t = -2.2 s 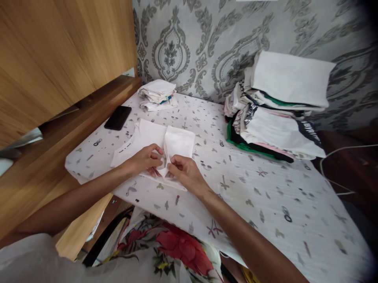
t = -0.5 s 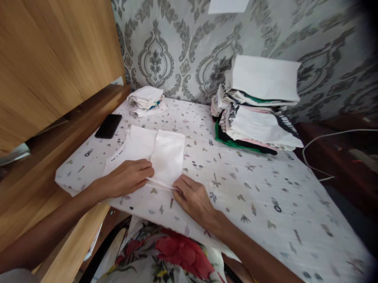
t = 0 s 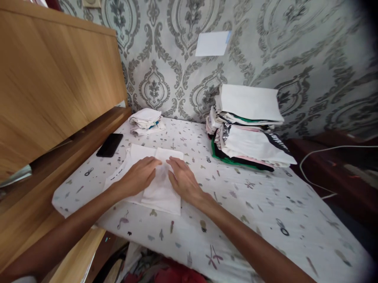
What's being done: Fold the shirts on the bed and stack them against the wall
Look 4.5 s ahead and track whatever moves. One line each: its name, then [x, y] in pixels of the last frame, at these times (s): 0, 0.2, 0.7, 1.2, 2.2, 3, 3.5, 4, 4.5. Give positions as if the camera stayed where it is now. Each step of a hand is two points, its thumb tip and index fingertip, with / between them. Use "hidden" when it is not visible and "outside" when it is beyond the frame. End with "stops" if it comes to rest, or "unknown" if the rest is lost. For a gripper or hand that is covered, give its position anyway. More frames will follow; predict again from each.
small white shirt: [151, 176] [149, 176] [149, 176] [153, 179] [162, 177] [157, 180] [157, 181] [157, 181] [157, 184]
left hand: [155, 170]/[163, 168] [164, 170]/[164, 158] [166, 167]/[165, 156] [176, 154]/[181, 158] [146, 148]/[150, 149] [173, 158]/[178, 153] [161, 151]/[161, 145] [155, 148]/[158, 147] [172, 149]/[167, 150]
right hand: [171, 170]/[166, 162] [166, 164]/[165, 154] [178, 176]/[182, 176] [177, 202]/[180, 208] [154, 206]/[147, 210] [152, 208]/[153, 187] [174, 201]/[178, 189] [156, 219]/[154, 225] [165, 196]/[174, 190]

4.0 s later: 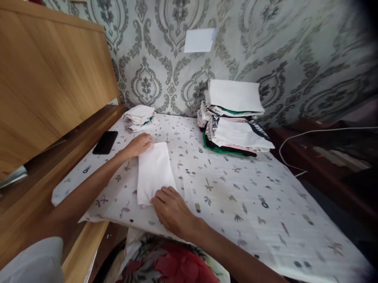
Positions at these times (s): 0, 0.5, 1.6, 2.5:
small white shirt: [155, 172] [155, 176] [242, 131] [247, 130]
left hand: [151, 142]/[153, 142] [167, 143]/[162, 144] [222, 118]/[214, 116] [171, 128]/[173, 125]
right hand: [156, 205]/[154, 210] [163, 185]/[171, 179] [281, 122]/[284, 125] [228, 128]/[229, 121]

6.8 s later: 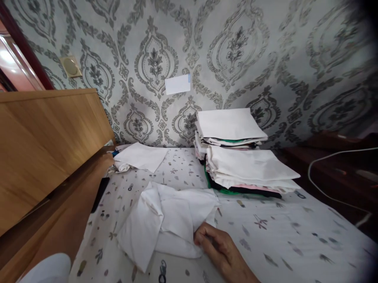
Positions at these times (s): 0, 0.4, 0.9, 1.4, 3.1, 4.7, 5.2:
large white T-shirt: [168, 220] [169, 226] [173, 225] outside [156, 165] [164, 267] [167, 279]
left hand: [117, 157]/[115, 155] [146, 206]/[143, 207] [140, 240]/[136, 240] [84, 264]/[76, 264] unknown
right hand: [196, 231]/[201, 248] [200, 232]/[197, 231] [205, 238]/[205, 246] outside [336, 129]/[332, 126] outside outside

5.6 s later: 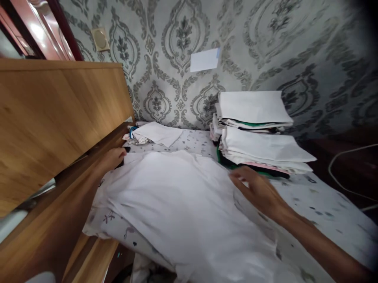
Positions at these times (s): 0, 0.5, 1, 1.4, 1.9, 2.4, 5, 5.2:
small white shirt: [265, 147] [265, 147] [265, 147] [265, 147] [265, 147] [265, 147] [271, 141] [285, 136]
large white T-shirt: [183, 208] [181, 205] [174, 195] [174, 200] [173, 203] [168, 200] [174, 186] [174, 186]
left hand: [122, 157]/[125, 158] [131, 154]/[134, 156] [131, 140]/[134, 141] [160, 142]/[162, 134] [190, 137]/[189, 134] [190, 145]/[192, 142] [251, 140]/[244, 143] [255, 134]/[251, 133]
right hand: [229, 176]/[227, 178] [193, 160]/[194, 158] [206, 141]/[204, 140] [200, 141]/[196, 139] [223, 165]/[219, 162] [225, 172]/[230, 173] [288, 152]/[284, 150] [304, 148]/[305, 141]

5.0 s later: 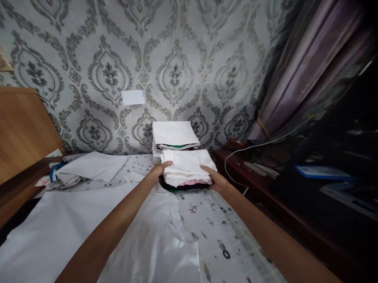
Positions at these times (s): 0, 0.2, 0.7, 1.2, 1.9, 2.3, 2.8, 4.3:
small white shirt: [188, 160] [191, 157] [126, 128] [136, 150] [134, 150] stops
large white T-shirt: [115, 232] [115, 232] [115, 232] [115, 232] [115, 232] [117, 248] [109, 255] [144, 237]
loose pile of white clothes: [89, 170] [89, 170] [89, 170] [89, 170] [72, 172] [63, 174] stops
left hand: [175, 162]/[173, 164] [172, 159]/[173, 157] [107, 133]/[115, 132] [113, 151]/[111, 152] unknown
right hand: [198, 167]/[197, 165] [202, 164]/[203, 158] [140, 132]/[143, 130] [129, 159]/[130, 153] [129, 159]/[130, 153] [155, 185]/[157, 176] [174, 224]/[180, 220] outside

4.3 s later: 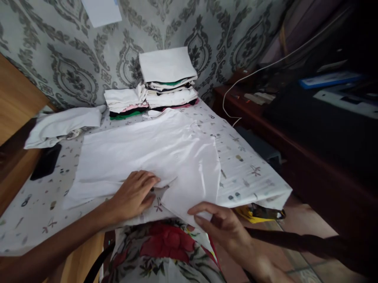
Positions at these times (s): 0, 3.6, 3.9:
large white T-shirt: [148, 161] [144, 173] [144, 172]
left hand: [153, 194]/[162, 184] [71, 180]/[68, 186] [136, 150]/[135, 140]
right hand: [192, 217]/[187, 215] [205, 182]/[203, 187] [149, 145]/[146, 138]

